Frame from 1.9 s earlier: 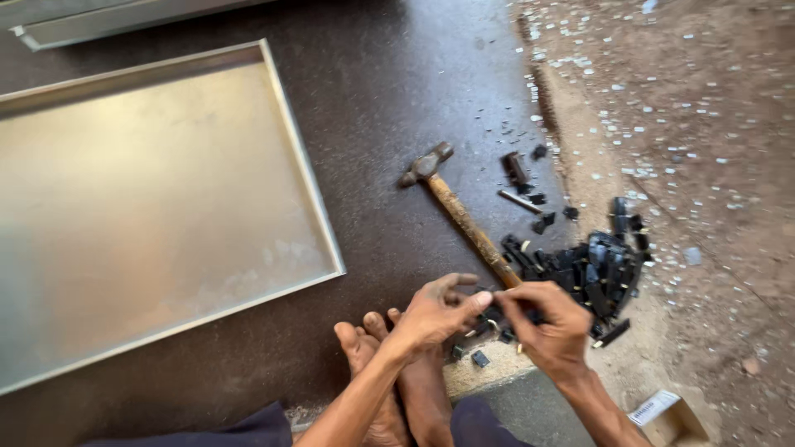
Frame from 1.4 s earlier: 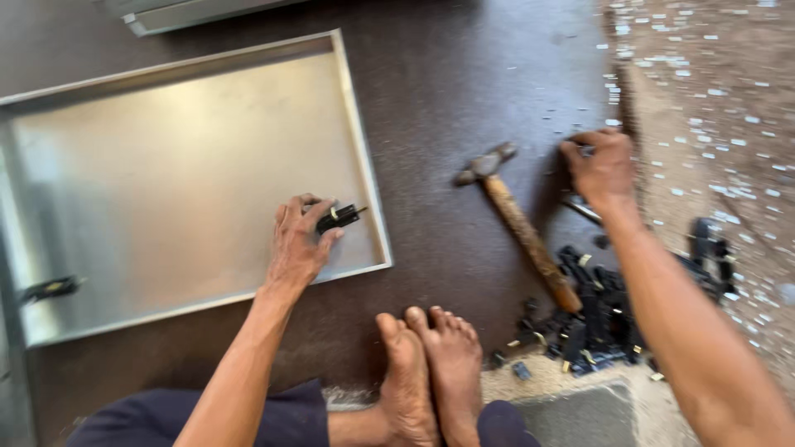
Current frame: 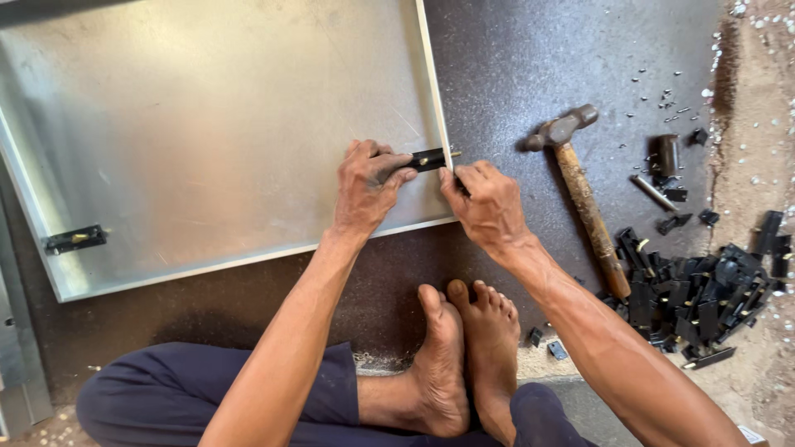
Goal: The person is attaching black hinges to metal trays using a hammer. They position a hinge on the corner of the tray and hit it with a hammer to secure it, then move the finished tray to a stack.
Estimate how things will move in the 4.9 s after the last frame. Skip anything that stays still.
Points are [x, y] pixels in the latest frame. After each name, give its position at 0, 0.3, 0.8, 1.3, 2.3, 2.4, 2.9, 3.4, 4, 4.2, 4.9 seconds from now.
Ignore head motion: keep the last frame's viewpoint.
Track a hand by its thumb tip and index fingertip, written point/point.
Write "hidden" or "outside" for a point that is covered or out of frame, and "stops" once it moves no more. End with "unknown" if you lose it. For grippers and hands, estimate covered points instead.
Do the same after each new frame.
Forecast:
shallow rectangular metal tray: [224, 122] [236, 121] stops
wooden-handled hammer: [584, 199] [584, 199] [568, 212] [501, 196] [595, 306] [593, 304] [612, 193] [568, 198] [599, 287] [612, 287] [560, 245]
black hinge with brass pin: [426, 160] [442, 155] [436, 161] [440, 162] [430, 163] [430, 163] [441, 157] [443, 152] [447, 149] [447, 149] [448, 159]
thin steel punch: [653, 192] [653, 192] [653, 192] [653, 192] [654, 193] [590, 121] [444, 135] [443, 134] [540, 320] stops
thick dark metal cylinder: [667, 155] [667, 155] [667, 155] [667, 155] [667, 155] [667, 155] [667, 155] [667, 155] [570, 147] [540, 144] [448, 136]
left hand: [415, 174]/[410, 155] [429, 170]/[424, 153] [436, 173]/[422, 162] [434, 165]/[422, 163] [610, 193]/[639, 175] [560, 167]/[590, 135] [444, 142]/[451, 126] [432, 145]/[444, 123] [648, 144]/[681, 138] [690, 141]/[712, 121] [442, 146]/[451, 123]
right hand: [443, 177]/[456, 184] [471, 180]/[487, 174] [565, 256]/[565, 258] [508, 237]/[515, 259] [594, 344]/[591, 357] [595, 340]/[591, 357] [618, 264]/[598, 280] [557, 243]/[560, 257] [604, 319]/[598, 342] [617, 324]/[611, 343] [577, 289]/[570, 318]

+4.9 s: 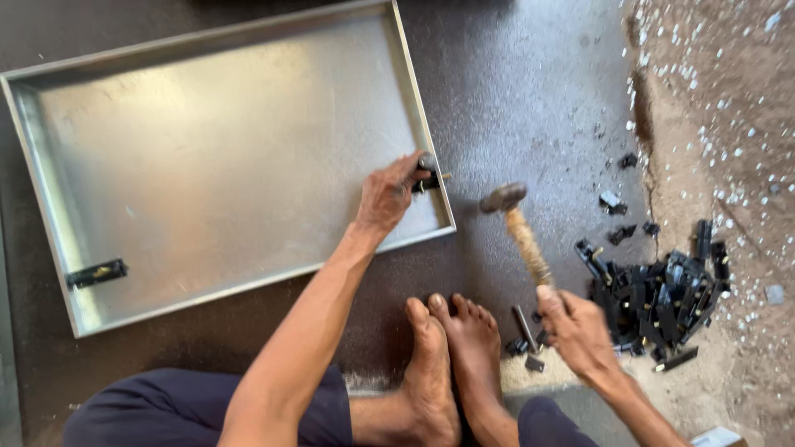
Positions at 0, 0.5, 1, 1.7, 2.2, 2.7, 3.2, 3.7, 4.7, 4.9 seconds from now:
wooden-handled hammer: [530, 255] [508, 208] [532, 255] [565, 282] [565, 282] [565, 282] [556, 266] [537, 243] [492, 236] [502, 232]
black hinge with brass pin: [425, 184] [432, 184] [431, 189] [418, 184] [418, 184] [417, 149] [415, 158] [423, 165] [424, 162] [427, 169]
thick dark metal cylinder: [425, 165] [436, 161] [432, 164] [539, 299] [539, 299] [539, 299] [539, 299] [539, 299] hidden hidden
left hand: [419, 172]/[425, 152] [425, 169]/[425, 149] [438, 182]/[436, 168] [443, 254]/[408, 183] [414, 255]/[387, 231] [398, 234]/[376, 228] [394, 234]/[384, 228] [398, 244]/[391, 238] [405, 243]/[399, 238] [412, 223]/[401, 216]
right hand: [549, 292]/[547, 321] [523, 244]/[526, 272] [538, 286]/[546, 304] [600, 174]/[607, 169] [595, 172]/[606, 166] [463, 220]/[456, 204] [539, 284]/[564, 262] [537, 303]/[535, 293] [491, 280]/[498, 306] [507, 281]/[507, 308]

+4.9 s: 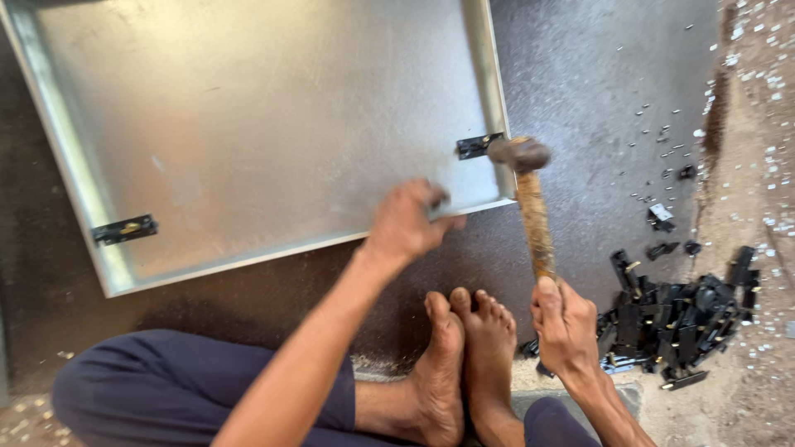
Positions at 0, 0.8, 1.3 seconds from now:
wooden-handled hammer: [537, 230] [544, 229] [606, 205]
left hand: [457, 207]/[445, 197] [453, 138]/[445, 123] [452, 142]/[446, 128]
right hand: [549, 283]/[539, 308] [559, 270]/[545, 292] [586, 289]/[562, 305]

